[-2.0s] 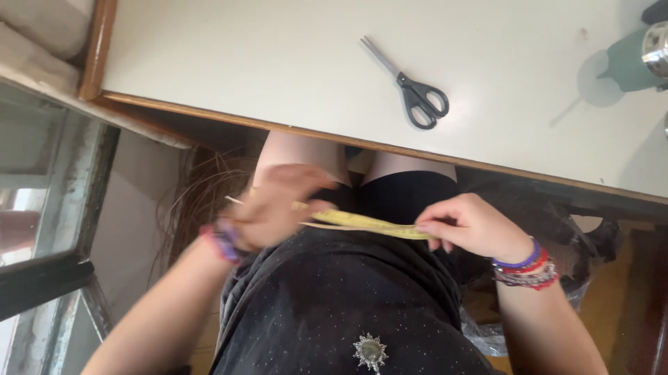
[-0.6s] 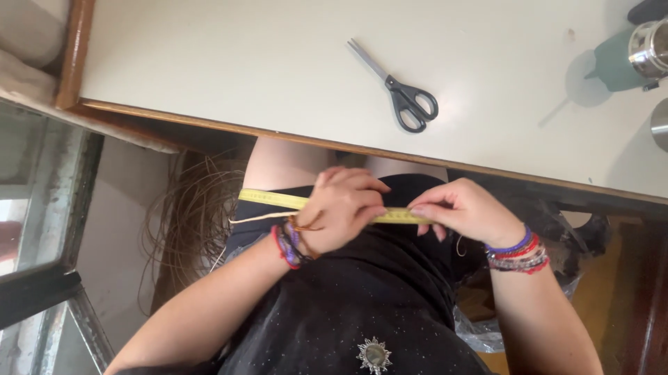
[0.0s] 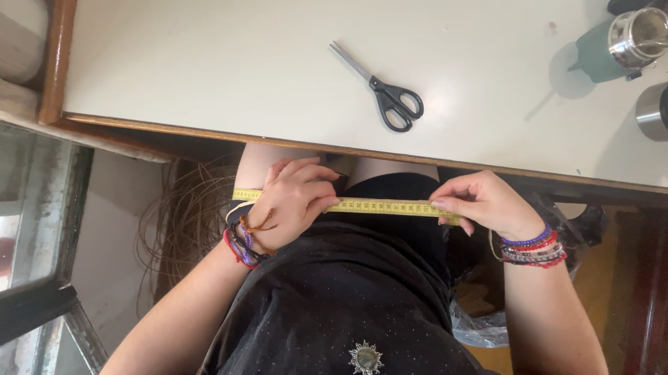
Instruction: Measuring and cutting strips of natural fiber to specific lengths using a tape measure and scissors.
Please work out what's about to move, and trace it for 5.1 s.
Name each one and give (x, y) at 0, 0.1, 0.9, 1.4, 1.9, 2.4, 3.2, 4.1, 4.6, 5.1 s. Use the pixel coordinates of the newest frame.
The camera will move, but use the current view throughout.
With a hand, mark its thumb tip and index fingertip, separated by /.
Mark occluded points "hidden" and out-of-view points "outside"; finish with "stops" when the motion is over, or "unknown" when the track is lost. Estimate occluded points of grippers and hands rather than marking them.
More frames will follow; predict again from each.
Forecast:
yellow tape measure: (365, 206) (365, 206) (369, 213) (314, 204) (330, 214) stops
tan natural fiber strips: (365, 200) (365, 199) (374, 207) (299, 213) (338, 211) (334, 241) (312, 183) (329, 195) (316, 193) (316, 204)
left hand: (338, 199)/(329, 202) (337, 199)/(328, 203) (352, 206)/(340, 211) (401, 213)/(401, 215) (347, 181)/(358, 185) (329, 190)/(318, 178) (198, 138)/(193, 139) (301, 208)/(300, 175) (271, 203)/(267, 188) (279, 210)/(266, 218)
right hand: (435, 204)/(428, 205) (432, 204)/(422, 199) (432, 214)/(427, 210) (416, 212)/(409, 211) (355, 189)/(341, 175) (330, 200)/(320, 184) (418, 205)/(411, 219) (403, 196)/(400, 208) (410, 196)/(409, 207) (399, 201)/(395, 214)

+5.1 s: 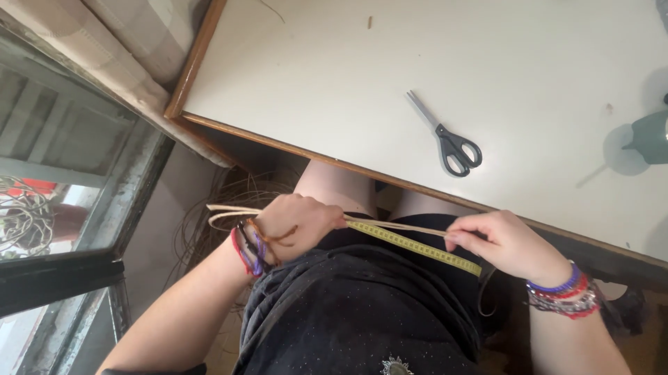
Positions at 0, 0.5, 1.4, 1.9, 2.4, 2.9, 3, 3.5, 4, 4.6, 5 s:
yellow tape measure: (386, 235) (386, 235) (386, 235) (373, 224) (392, 239) (414, 252) (406, 247) (394, 241) (393, 237) (394, 230) (432, 235)
tan natural fiber strips: (376, 223) (385, 231) (380, 219) (345, 189) (370, 196) (356, 204) (387, 204) (379, 200) (379, 192) (362, 187) (352, 182)
left hand: (344, 221)/(327, 227) (385, 246)/(383, 197) (371, 211)/(360, 222) (335, 216)/(331, 205) (383, 239)/(369, 228) (426, 261)/(424, 253) (396, 249)/(393, 246) (381, 245)/(377, 238) (365, 241)/(364, 230) (376, 219)/(381, 213) (397, 217)/(395, 216)
right hand: (453, 234)/(446, 247) (407, 237)/(406, 246) (389, 217)/(383, 214) (387, 202)/(383, 199) (434, 225)/(429, 220) (439, 231)/(429, 225) (453, 234)/(445, 229) (446, 234)/(440, 232) (443, 228)/(438, 223) (414, 216)/(409, 215) (401, 207)/(397, 205)

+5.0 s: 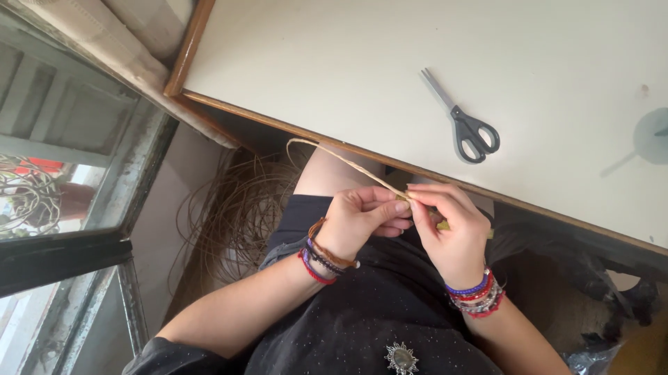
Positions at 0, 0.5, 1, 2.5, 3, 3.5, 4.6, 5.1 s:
black-handled scissors: (458, 116) (458, 116) (458, 116) (458, 116) (458, 116) (458, 116) (461, 122) (430, 211)
yellow tape measure: (443, 225) (400, 203) (375, 196) (394, 219) (396, 221) (392, 213) stops
tan natural fiber strips: (360, 169) (351, 169) (268, 145) (266, 184) (264, 184) (385, 220) (422, 174) (395, 148)
left hand: (407, 206)/(404, 204) (388, 185)/(387, 196) (290, 153)/(293, 164) (352, 205)/(341, 204) (351, 206)/(339, 206) (352, 212)/(344, 212) (405, 178)/(404, 184) (376, 159)/(379, 166)
right hand: (411, 196)/(408, 194) (415, 206)/(409, 199) (462, 224)/(453, 231) (453, 230)/(445, 233) (456, 233)/(448, 235) (443, 237)/(434, 231) (480, 157)/(482, 127) (424, 252)/(417, 231)

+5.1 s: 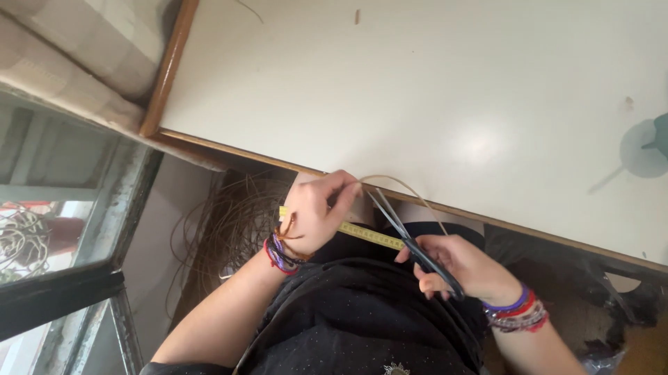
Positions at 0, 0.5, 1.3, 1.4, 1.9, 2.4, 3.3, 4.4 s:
black-handled scissors: (411, 245) (404, 245) (420, 182) (428, 161) stops
tan natural fiber strips: (376, 177) (389, 221) (390, 234) (392, 236) (387, 202) (389, 269) (391, 232) (393, 286)
left hand: (357, 189)/(361, 195) (381, 228)/(383, 234) (373, 210)/(377, 223) (378, 214)/(383, 227) (390, 206)/(396, 212) (393, 202)/(394, 215) (343, 195)/(346, 211) (325, 279)/(352, 239)
right hand: (410, 283)/(403, 258) (390, 272)/(387, 252) (425, 218)/(429, 191) (439, 193)/(442, 167) (398, 221)/(386, 227) (402, 229)/(378, 238) (453, 263)/(441, 275) (446, 291)/(445, 299)

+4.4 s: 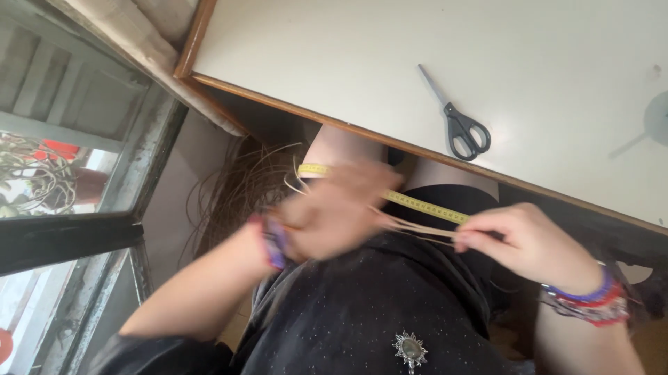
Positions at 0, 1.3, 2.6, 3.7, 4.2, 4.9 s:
tan natural fiber strips: (412, 227) (401, 174) (417, 186) (415, 169) (431, 190) (417, 184)
left hand: (350, 209)/(379, 174) (335, 168)/(336, 151) (358, 186)/(358, 172) (347, 165)/(359, 169) (408, 198)/(407, 194) (379, 186)/(379, 185)
right hand: (463, 239)/(461, 250) (505, 207)/(494, 218) (498, 205)/(493, 220) (497, 188)/(488, 202) (450, 195)/(449, 205) (470, 190)/(461, 200)

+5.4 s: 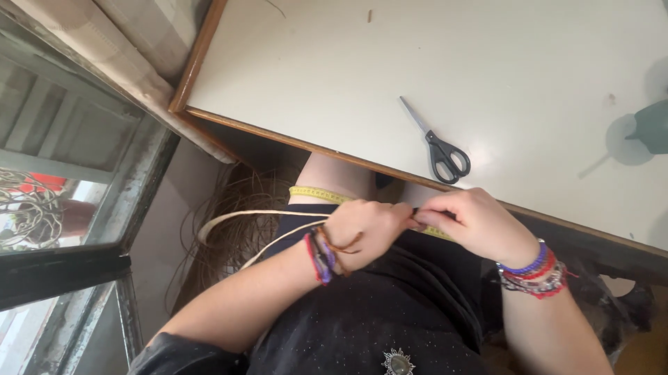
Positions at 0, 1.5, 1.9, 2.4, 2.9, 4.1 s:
black-handled scissors: (433, 140) (425, 135) (439, 151) (415, 195) (425, 207) (430, 135)
tan natural fiber strips: (313, 216) (390, 192) (371, 176) (390, 186) (403, 204) (387, 162)
left hand: (416, 227)/(398, 219) (372, 196)/(363, 213) (354, 183)/(353, 203) (377, 190)/(371, 211) (390, 212)/(382, 236) (380, 161)/(399, 160)
right hand: (422, 218)/(424, 232) (445, 161)/(441, 132) (433, 185)/(437, 160) (417, 235)/(403, 221) (430, 232)/(427, 242) (399, 176)/(388, 174)

